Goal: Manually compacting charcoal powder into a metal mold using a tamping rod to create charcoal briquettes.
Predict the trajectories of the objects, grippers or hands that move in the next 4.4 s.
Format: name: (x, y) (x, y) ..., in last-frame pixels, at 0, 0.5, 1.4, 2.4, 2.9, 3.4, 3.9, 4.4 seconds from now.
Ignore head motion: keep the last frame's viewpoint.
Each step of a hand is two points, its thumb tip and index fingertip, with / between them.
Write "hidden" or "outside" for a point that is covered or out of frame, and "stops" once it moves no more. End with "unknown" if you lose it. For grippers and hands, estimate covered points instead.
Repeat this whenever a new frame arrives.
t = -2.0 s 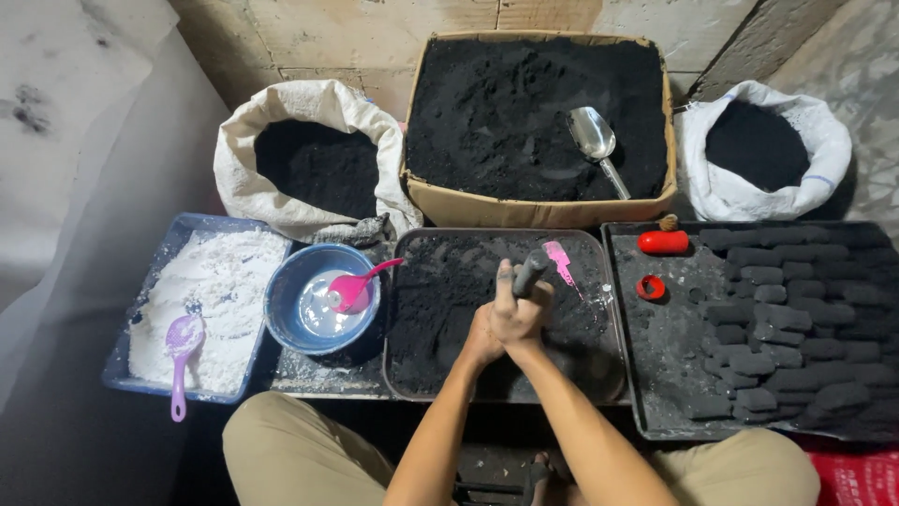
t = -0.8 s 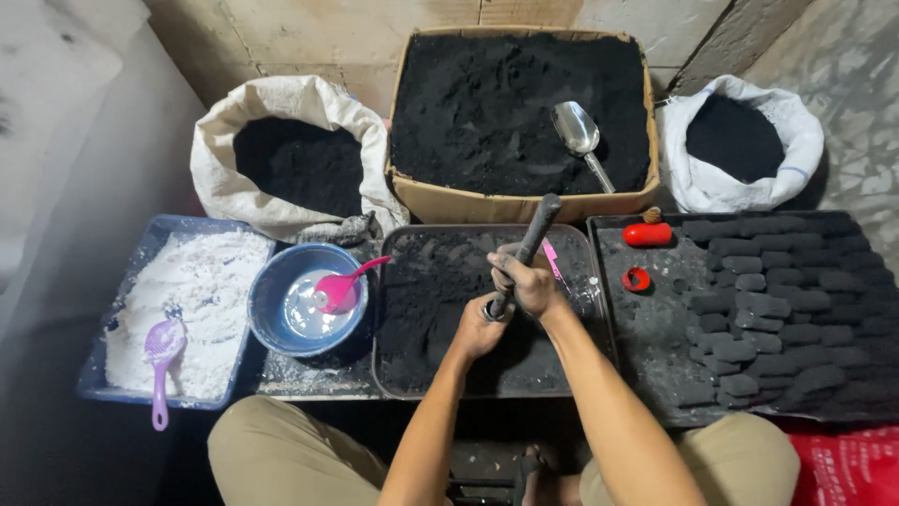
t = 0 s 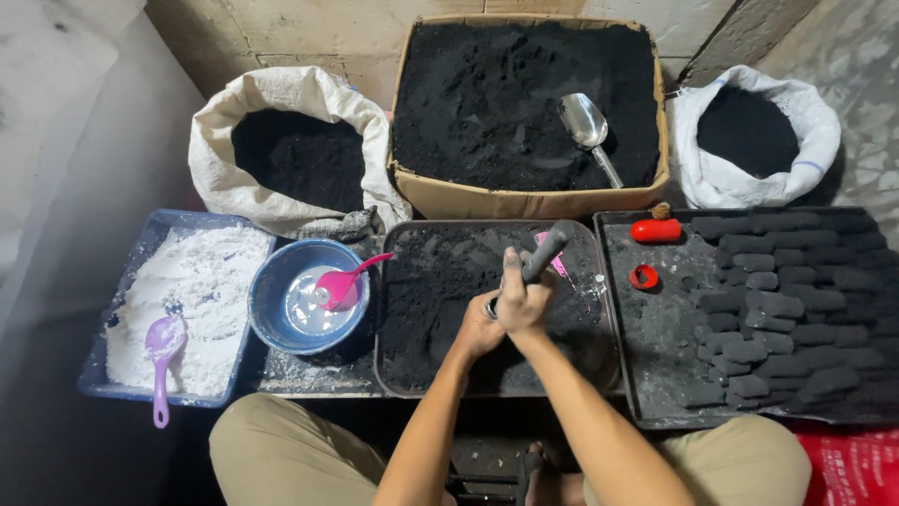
dark gray tamping rod: (530, 271) (533, 267) (542, 287) (538, 260) (537, 264) (537, 259) (543, 271) (514, 278)
right hand: (512, 253)/(503, 289) (498, 260)/(512, 292) (532, 257)/(520, 296) (517, 235)/(519, 273) (514, 240)/(519, 278) (513, 235)/(520, 271) (519, 244)/(528, 283) (484, 267)/(501, 299)

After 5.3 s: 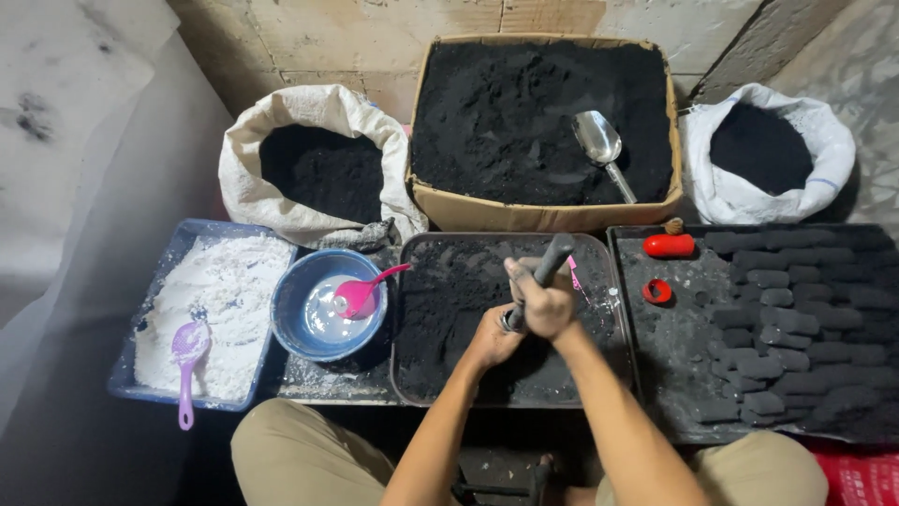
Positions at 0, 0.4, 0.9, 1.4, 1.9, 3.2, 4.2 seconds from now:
dark gray tamping rod: (539, 280) (529, 275) (549, 271) (552, 281) (563, 291) (550, 276) (528, 277)
right hand: (506, 265)/(517, 303) (497, 264)/(517, 294) (517, 260)/(537, 292) (521, 263)/(534, 298) (538, 265)/(543, 300) (516, 268)/(536, 298) (499, 264)/(511, 294)

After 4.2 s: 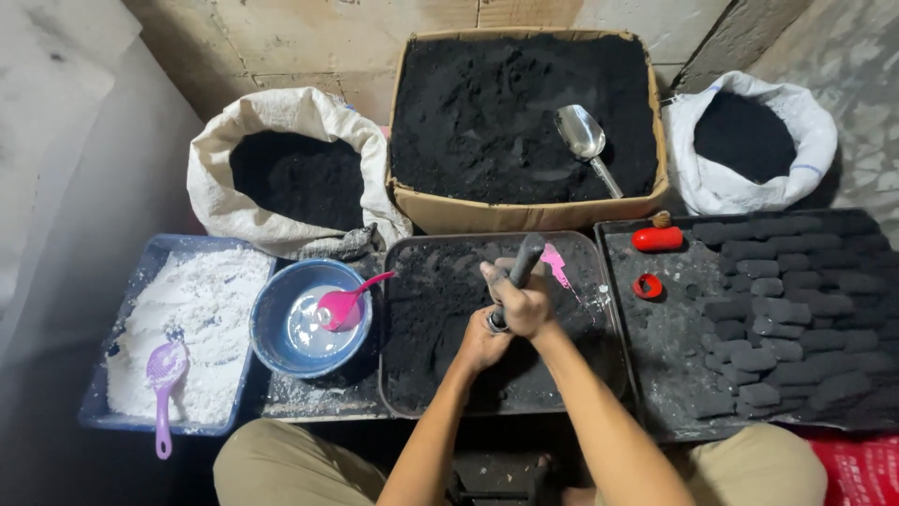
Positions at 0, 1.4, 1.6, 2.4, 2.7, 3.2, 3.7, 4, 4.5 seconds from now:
dark gray tamping rod: (514, 281) (534, 274) (530, 295) (528, 296) (528, 295) (538, 287) (517, 290) (540, 285) (536, 289)
right hand: (483, 269)/(498, 299) (509, 255)/(519, 281) (509, 270)/(511, 309) (505, 255)/(512, 305) (513, 256)/(519, 273) (597, 236)/(565, 280) (513, 255)/(517, 294) (577, 238)/(549, 275) (545, 236)/(546, 281)

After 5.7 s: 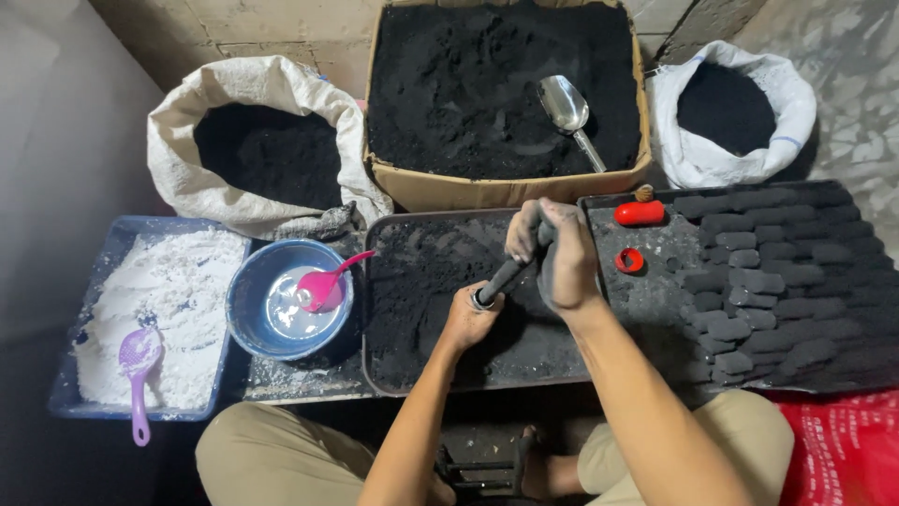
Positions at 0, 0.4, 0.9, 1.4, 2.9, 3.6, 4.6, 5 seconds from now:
right hand: (542, 199)/(533, 251) (523, 218)/(518, 262) (545, 237)/(547, 275) (574, 212)/(534, 235) (537, 206)/(536, 247) (543, 220)/(513, 246) (541, 220)/(514, 249) (569, 196)/(553, 242)

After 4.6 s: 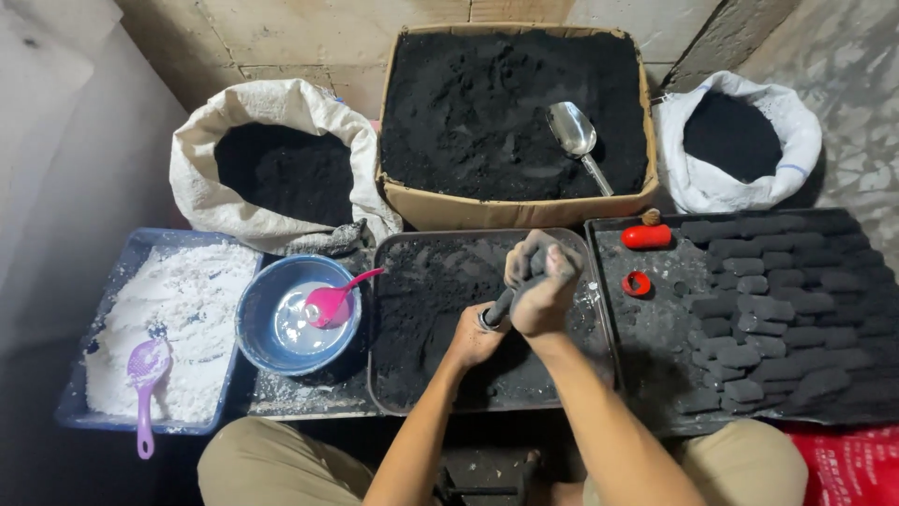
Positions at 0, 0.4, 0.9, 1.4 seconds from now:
right hand: (552, 243)/(524, 271) (580, 222)/(563, 265) (548, 248)/(525, 280) (560, 231)/(534, 269)

